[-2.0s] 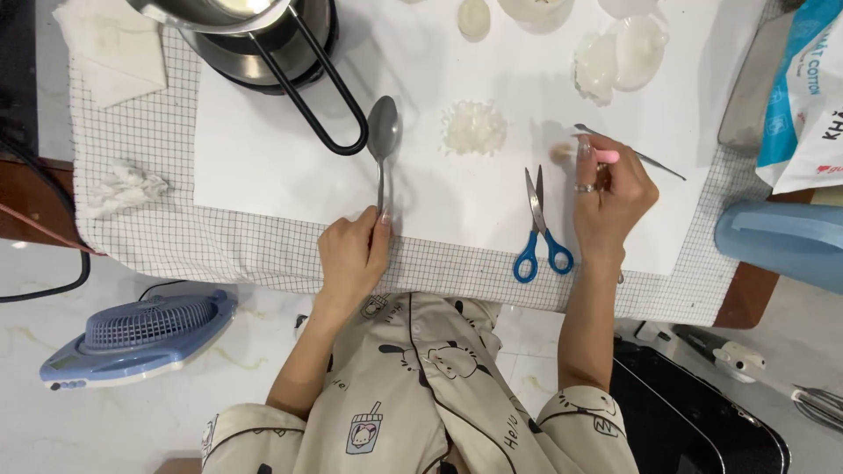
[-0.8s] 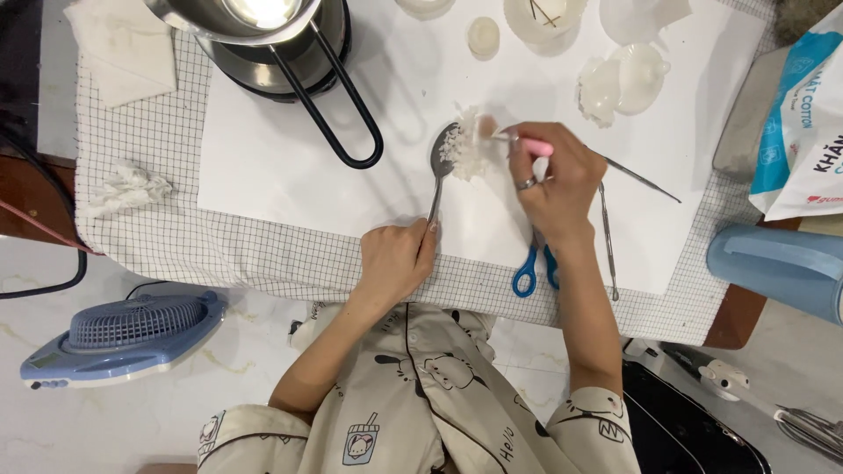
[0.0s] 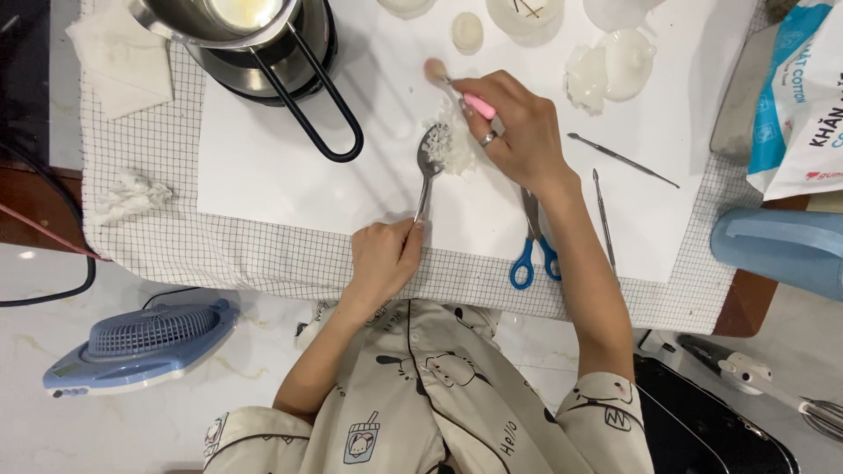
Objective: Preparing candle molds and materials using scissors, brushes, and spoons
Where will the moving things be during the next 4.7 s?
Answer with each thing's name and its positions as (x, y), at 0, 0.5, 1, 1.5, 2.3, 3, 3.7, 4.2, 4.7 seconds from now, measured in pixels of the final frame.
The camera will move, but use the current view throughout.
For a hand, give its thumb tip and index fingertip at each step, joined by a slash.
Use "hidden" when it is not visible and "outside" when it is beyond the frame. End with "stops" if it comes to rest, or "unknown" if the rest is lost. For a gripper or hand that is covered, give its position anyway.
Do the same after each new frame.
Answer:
metal spoon: (427, 179) (428, 179) (431, 179) (447, 194) (146, 24) outside outside (114, 1) (409, 224)
pink-handled brush: (461, 92) (531, 165) (479, 167) (588, 125) (593, 126) (468, 69) outside outside (448, 70)
left hand: (418, 222)/(414, 253) (419, 224)/(413, 254) (419, 221)/(414, 250) (432, 251)/(417, 289) (179, 99)/(178, 153) (146, 97)/(146, 135) (140, 59)/(120, 115) (122, 73)/(108, 129) (370, 279)/(356, 303)
right hand: (477, 101)/(465, 91) (522, 158)/(520, 160) (477, 165)/(474, 166) (619, 120)/(601, 135) (622, 117)/(598, 140) (503, 92)/(479, 61) outside outside (459, 78)/(445, 76)

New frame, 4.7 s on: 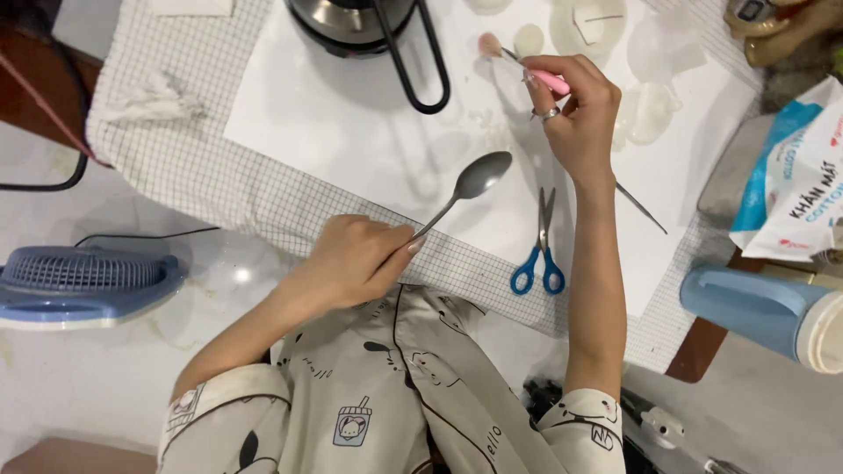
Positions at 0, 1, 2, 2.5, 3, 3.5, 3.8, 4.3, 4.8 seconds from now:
metal spoon: (456, 199) (404, 158) (401, 156) (427, 176) (444, 179) (445, 182) (435, 177) (446, 177) (446, 177)
pink-handled brush: (526, 67) (484, 132) (530, 171) (589, 129) (589, 149) (527, 127) (590, 167) (503, 167) (516, 155)
left hand: (406, 243)/(381, 265) (392, 215)/(383, 232) (391, 213)/(378, 234) (406, 221)/(394, 249) (425, 223)/(412, 249) (421, 225)/(401, 249) (415, 221)/(403, 248) (425, 221)/(416, 243) (424, 221)/(416, 245)
right hand: (533, 78)/(521, 72) (491, 130)/(485, 128) (527, 163)/(518, 170) (594, 123)/(579, 133) (585, 145)/(581, 147) (536, 138)/(528, 121) (583, 162)/(574, 163) (499, 158)/(498, 161) (518, 149)/(518, 149)

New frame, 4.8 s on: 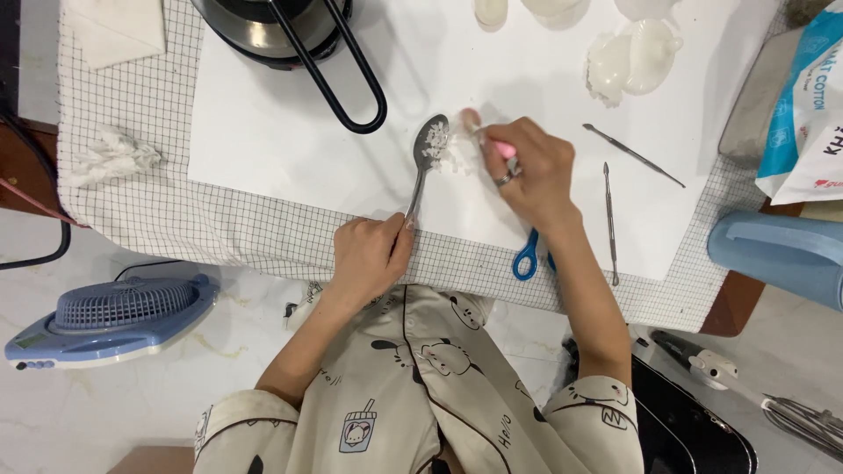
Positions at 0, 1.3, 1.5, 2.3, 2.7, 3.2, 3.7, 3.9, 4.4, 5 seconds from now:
metal spoon: (421, 171) (420, 176) (416, 174) (362, 183) (399, 183) (381, 173) (391, 173) (395, 179) (407, 183) (416, 182)
pink-handled brush: (489, 137) (475, 156) (503, 108) (425, 153) (541, 106) (450, 130) (467, 198) (552, 169) (518, 162) (494, 164)
left hand: (405, 222)/(402, 248) (401, 226)/(398, 253) (397, 227)/(391, 255) (355, 246)/(351, 280) (380, 236)/(365, 266) (370, 230)/(364, 262) (377, 228)/(370, 261) (378, 233)/(368, 266) (396, 232)/(387, 265) (405, 232)/(397, 263)
right hand: (489, 131)/(490, 130) (472, 150)/(473, 151) (502, 110)/(494, 109) (430, 148)/(420, 148) (549, 99)/(531, 102) (467, 131)/(452, 128) (477, 196)/(468, 198) (546, 164)/(534, 171) (509, 161)/(507, 164) (485, 161)/(483, 165)

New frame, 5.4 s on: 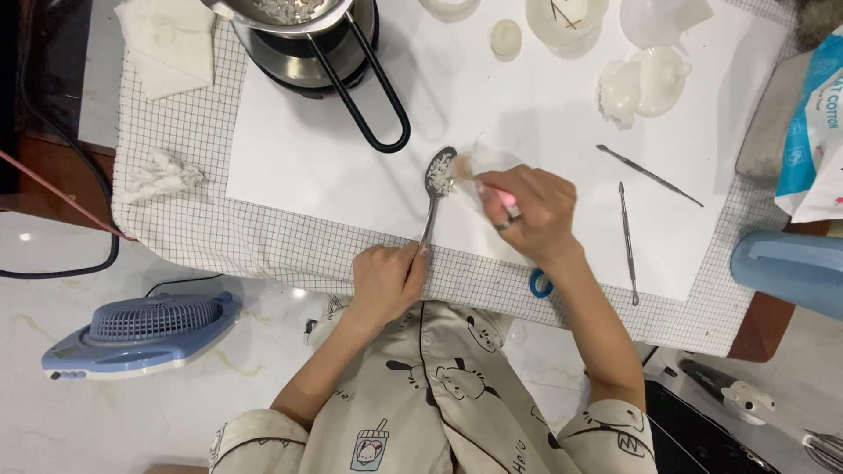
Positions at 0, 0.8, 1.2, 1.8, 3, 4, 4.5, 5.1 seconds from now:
metal spoon: (435, 199) (435, 199) (433, 202) (435, 200) (354, 41) (215, 7) (212, 9) (200, 145)
pink-handled brush: (485, 184) (530, 153) (514, 195) (494, 178) (577, 183) (369, 9) outside (529, 35)
left hand: (420, 249)/(415, 278) (419, 249)/(417, 275) (420, 248)/(414, 274) (419, 250)/(416, 276) (333, 159)/(350, 233) (213, 64)/(195, 122) (213, 69)/(199, 121) (195, 240)/(224, 281)
right hand: (487, 180)/(485, 181) (522, 155)/(522, 151) (508, 181)/(508, 192) (490, 165)/(490, 177) (603, 159)/(577, 182) (396, 18)/outside outside (578, 19)/(563, 51)

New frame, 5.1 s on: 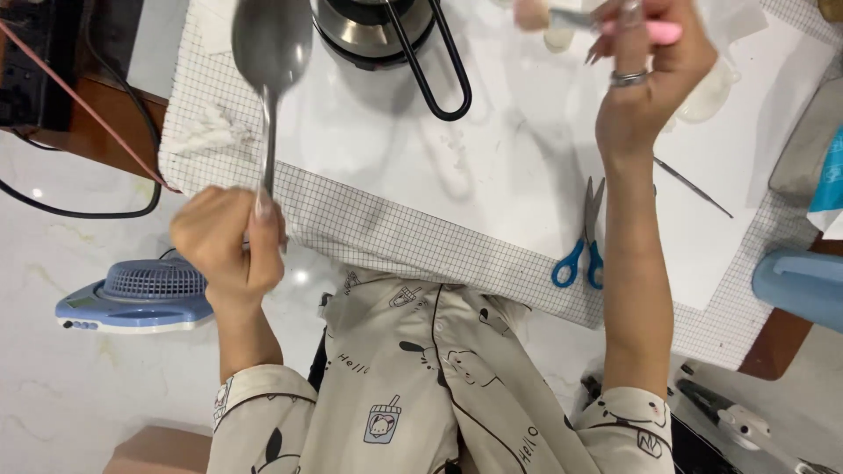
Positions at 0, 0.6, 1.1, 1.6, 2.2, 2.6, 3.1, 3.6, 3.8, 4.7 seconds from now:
metal spoon: (270, 99) (401, 172) (403, 160) (413, 162) (412, 161) (416, 165) (439, 184) (453, 185) (457, 190) (459, 190)
pink-handled brush: (599, 22) (518, 173) (487, 157) (491, 135) (467, 206) (565, 144) (582, 146) (552, 186) (537, 191) (521, 183)
left hand: (257, 189)/(273, 234) (384, 228)/(377, 257) (387, 212)/(382, 246) (396, 213)/(388, 241) (394, 214)/(387, 244) (400, 216)/(392, 244) (416, 232)/(404, 256) (430, 230)/(419, 252) (433, 234)/(421, 254) (432, 237)/(423, 255)
right hand: (655, 9)/(629, 42) (520, 168)/(513, 175) (496, 144)/(490, 150) (498, 132)/(490, 128) (480, 194)/(472, 197) (565, 139)/(559, 152) (588, 150)/(581, 140) (548, 181)/(550, 179) (534, 193)/(531, 189) (517, 181)/(516, 184)

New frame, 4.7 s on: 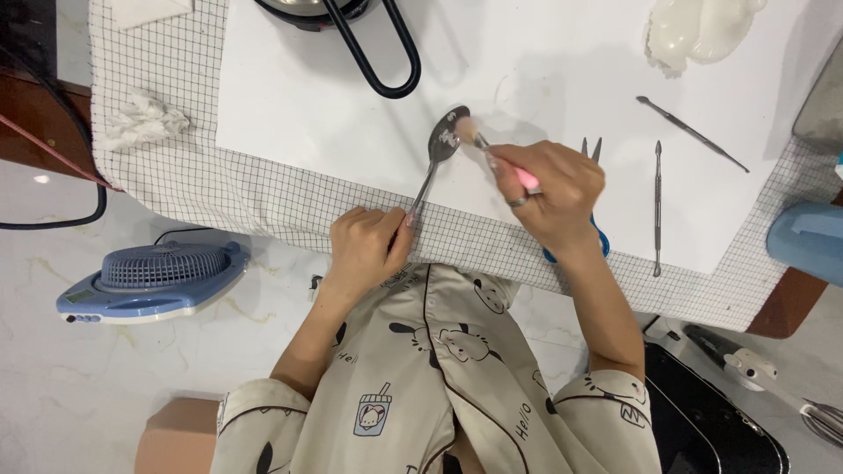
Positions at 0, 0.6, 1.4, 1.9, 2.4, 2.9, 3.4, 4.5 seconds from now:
metal spoon: (433, 165) (431, 166) (420, 127) outside outside outside outside (208, 96)
pink-handled brush: (498, 157) (513, 175) (762, 71) outside outside outside hidden hidden
left hand: (407, 219)/(399, 239) (407, 219)/(397, 241) (374, 238)/(368, 279) (220, 21)/(218, 77) outside/(186, 66) outside/(190, 67) outside/(169, 60) (203, 176)/(244, 215)
right hand: (493, 155)/(494, 157) (504, 161)/(500, 169) outside/(789, 123) outside outside outside unknown

